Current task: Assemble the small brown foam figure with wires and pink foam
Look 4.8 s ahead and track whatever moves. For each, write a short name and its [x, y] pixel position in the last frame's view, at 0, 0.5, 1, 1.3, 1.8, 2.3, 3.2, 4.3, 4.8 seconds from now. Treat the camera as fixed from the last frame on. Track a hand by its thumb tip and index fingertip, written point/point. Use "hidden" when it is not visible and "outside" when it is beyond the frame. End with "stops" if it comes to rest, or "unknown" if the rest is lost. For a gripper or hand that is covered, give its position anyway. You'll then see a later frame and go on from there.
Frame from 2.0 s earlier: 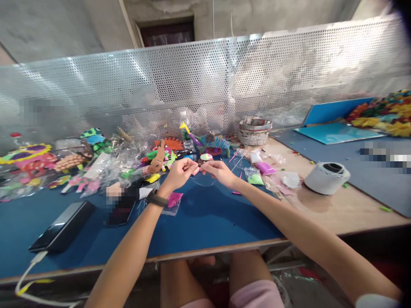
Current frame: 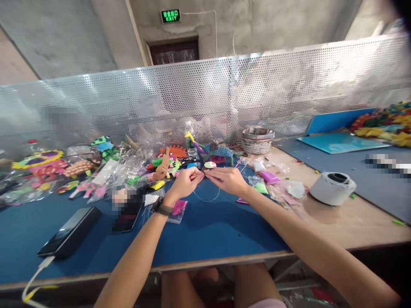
right hand: [210, 177]/[205, 174] [208, 177]/[206, 176] [207, 182]/[205, 187] [207, 182]/[204, 178] [205, 181]/[207, 181] [207, 177]/[207, 181] [207, 178]/[204, 173] [207, 180]/[207, 180] [209, 177]/[206, 175]

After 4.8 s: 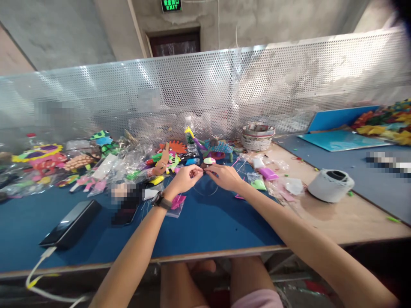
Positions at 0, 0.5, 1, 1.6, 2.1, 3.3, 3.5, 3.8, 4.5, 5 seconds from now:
thin silver wire loop: [206, 183] [209, 180] [209, 180] [208, 182] [210, 179] [208, 183] [208, 183] [212, 177] [211, 179] [210, 181]
left hand: [202, 173]/[203, 173] [201, 167]/[203, 171] [204, 169]/[205, 174] [206, 170]/[207, 168] [202, 163]/[205, 165] [206, 174]/[206, 172] [206, 175]/[206, 173] [206, 176]/[205, 174] [206, 172]/[204, 175] [206, 172]/[204, 173]
right hand: [209, 173]/[206, 171] [213, 167]/[209, 165] [213, 167]/[210, 164] [210, 169]/[207, 168] [213, 165]/[210, 165] [210, 170]/[207, 172] [211, 169]/[208, 169] [217, 162]/[213, 162] [212, 169]/[210, 162] [210, 172]/[212, 176]

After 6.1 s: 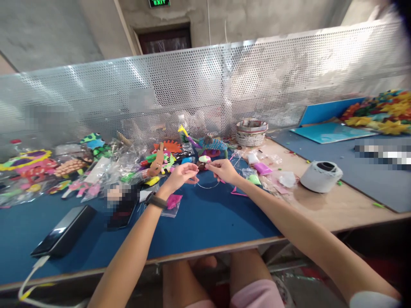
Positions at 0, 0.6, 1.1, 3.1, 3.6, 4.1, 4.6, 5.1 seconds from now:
thin silver wire loop: [207, 179] [207, 175] [203, 175] [191, 178] [191, 178] [187, 182] [195, 183] [197, 183]
left hand: [198, 172]/[198, 170] [199, 169]/[201, 170] [194, 165]/[197, 162] [189, 166]/[191, 164] [189, 166]/[191, 165] [191, 166]/[194, 164] [198, 169]/[197, 167] [196, 166]/[201, 170]

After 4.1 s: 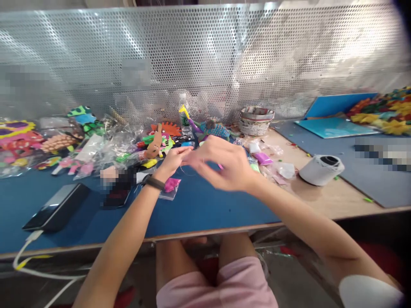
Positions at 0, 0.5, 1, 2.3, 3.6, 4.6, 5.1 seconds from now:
thin silver wire loop: [186, 167] [194, 168] [197, 169] [198, 170] [197, 166] [195, 168] [195, 169]
left hand: [191, 151]/[194, 149] [198, 154]/[198, 152] [197, 151]/[201, 156] [198, 154]/[203, 153] [197, 149]/[199, 148] stops
right hand: [198, 158]/[190, 153] [201, 157]/[199, 157] [201, 159]/[202, 161] [202, 158]/[205, 168] stops

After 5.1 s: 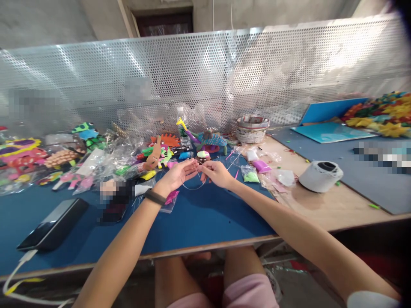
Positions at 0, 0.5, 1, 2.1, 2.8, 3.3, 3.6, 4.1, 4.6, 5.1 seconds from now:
left hand: [193, 160]/[196, 161] [197, 165]/[197, 163] [201, 166]/[200, 166] [197, 163]/[198, 167] [196, 161]/[196, 166] [197, 164]/[198, 167] [195, 162]/[197, 162] [196, 167]/[198, 169] [195, 164]/[198, 162] [198, 164]/[196, 167]

